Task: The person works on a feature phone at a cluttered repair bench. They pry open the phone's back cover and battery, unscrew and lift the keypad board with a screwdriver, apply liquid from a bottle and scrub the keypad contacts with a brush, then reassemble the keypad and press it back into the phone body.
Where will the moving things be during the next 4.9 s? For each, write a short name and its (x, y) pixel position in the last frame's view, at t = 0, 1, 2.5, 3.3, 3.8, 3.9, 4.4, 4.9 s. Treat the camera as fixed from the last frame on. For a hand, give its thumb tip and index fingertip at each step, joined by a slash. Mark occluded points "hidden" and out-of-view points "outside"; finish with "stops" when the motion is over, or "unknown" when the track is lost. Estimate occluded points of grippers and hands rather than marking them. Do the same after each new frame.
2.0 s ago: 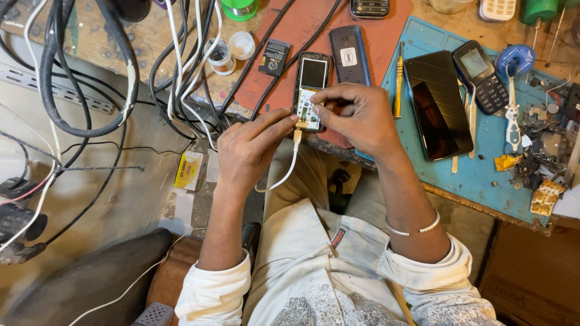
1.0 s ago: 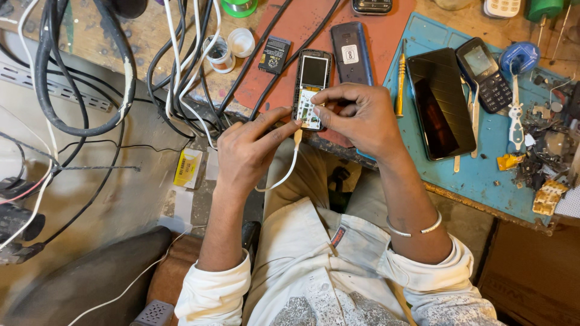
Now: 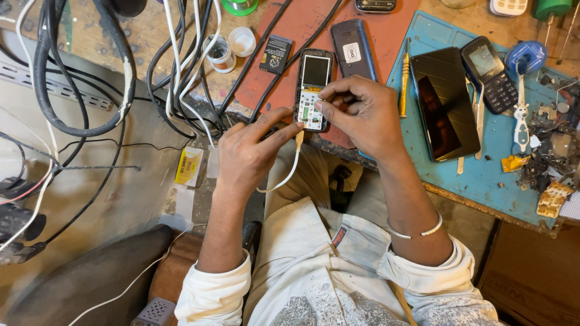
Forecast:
left hand: (278, 133)/(300, 121) (281, 137)/(299, 123) (286, 147)/(298, 126) (291, 145)/(298, 124) (293, 150)/(309, 121) stops
right hand: (319, 106)/(324, 96) (325, 111)/(323, 92) (317, 138)/(314, 112) (317, 139)/(316, 115) (331, 140)/(327, 113) (332, 140)/(326, 112) (331, 141)/(326, 110) (320, 140)/(318, 113)

